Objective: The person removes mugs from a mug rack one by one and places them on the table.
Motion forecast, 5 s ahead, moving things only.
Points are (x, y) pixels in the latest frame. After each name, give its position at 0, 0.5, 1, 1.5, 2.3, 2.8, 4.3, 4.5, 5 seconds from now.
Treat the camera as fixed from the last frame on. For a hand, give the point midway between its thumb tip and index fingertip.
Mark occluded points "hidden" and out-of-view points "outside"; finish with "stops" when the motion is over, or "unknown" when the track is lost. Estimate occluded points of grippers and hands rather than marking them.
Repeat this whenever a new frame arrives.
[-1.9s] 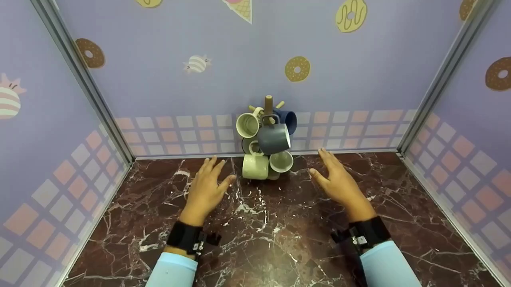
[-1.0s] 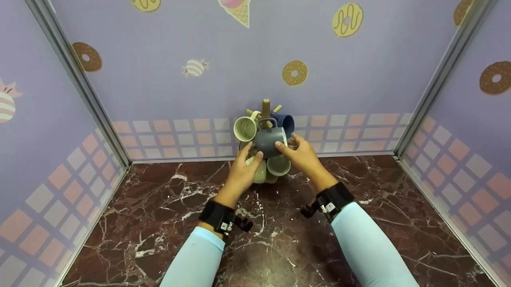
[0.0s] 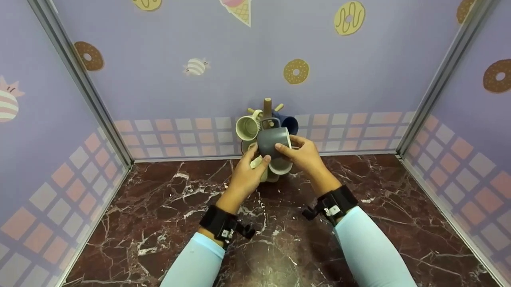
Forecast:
dark gray mug with white inside: (274, 141) (279, 156) (284, 168) (280, 183) (279, 192) (274, 184) (136, 172) (132, 178) (132, 181)
left hand: (261, 146) (263, 163) (253, 168) (251, 169) (258, 189) (255, 181) (131, 177) (125, 183) (126, 187)
right hand: (279, 137) (283, 151) (288, 162) (280, 175) (276, 187) (275, 178) (235, 226) (233, 232) (234, 233)

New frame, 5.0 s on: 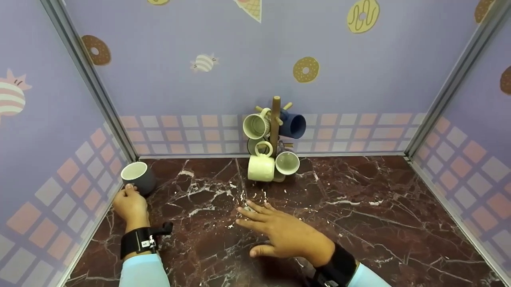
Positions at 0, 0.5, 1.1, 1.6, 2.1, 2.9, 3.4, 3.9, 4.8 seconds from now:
left hand: (131, 184) (130, 186) (119, 177) (147, 149) (207, 146) (240, 161) (253, 168) (254, 170) (264, 175)
right hand: (240, 233) (240, 235) (243, 228) (257, 207) (276, 188) (296, 173) (296, 174) (297, 169) (280, 112)

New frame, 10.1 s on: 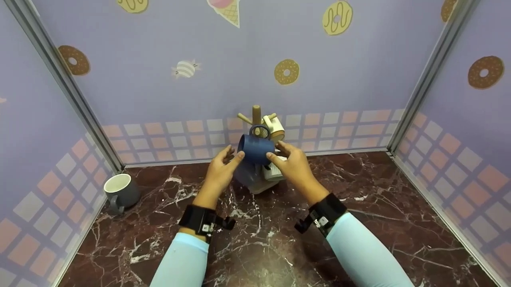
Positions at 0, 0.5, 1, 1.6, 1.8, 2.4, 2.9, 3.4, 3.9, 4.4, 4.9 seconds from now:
navy blue mug: (256, 149) (256, 148) (253, 148) (253, 155) (251, 159) (247, 165) (246, 172) (253, 182) (254, 182) (259, 177) (264, 165)
left hand: (234, 146) (241, 143) (238, 143) (239, 149) (240, 151) (240, 154) (238, 159) (244, 169) (242, 165) stops
right hand: (270, 144) (263, 147) (262, 147) (264, 156) (264, 161) (262, 169) (264, 169) (257, 177) (260, 177) (265, 177) (262, 169)

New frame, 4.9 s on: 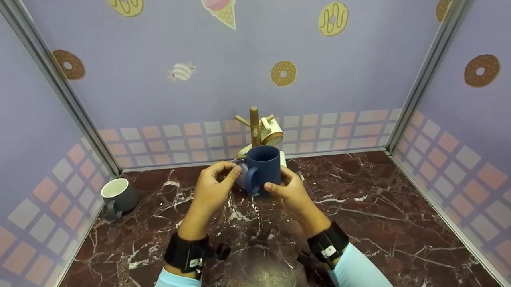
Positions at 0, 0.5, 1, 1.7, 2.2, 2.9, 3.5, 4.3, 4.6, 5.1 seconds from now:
navy blue mug: (263, 167) (262, 167) (260, 166) (199, 159) (155, 178) (147, 193) stops
left hand: (239, 166) (246, 173) (243, 172) (189, 165) (150, 181) (142, 194) (139, 195) (146, 174) (175, 163) (220, 160)
right hand: (260, 172) (260, 172) (262, 169) (251, 180) (229, 209) (221, 222) (220, 226) (231, 209) (245, 193) (270, 174)

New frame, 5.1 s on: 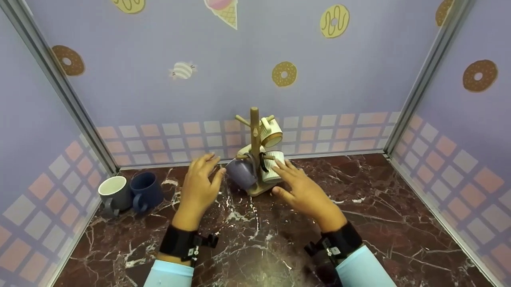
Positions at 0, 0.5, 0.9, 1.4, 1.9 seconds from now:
left hand: (220, 159) (234, 167) (244, 172) (248, 172) (250, 173)
right hand: (270, 174) (280, 169) (282, 167) (279, 149) (267, 121)

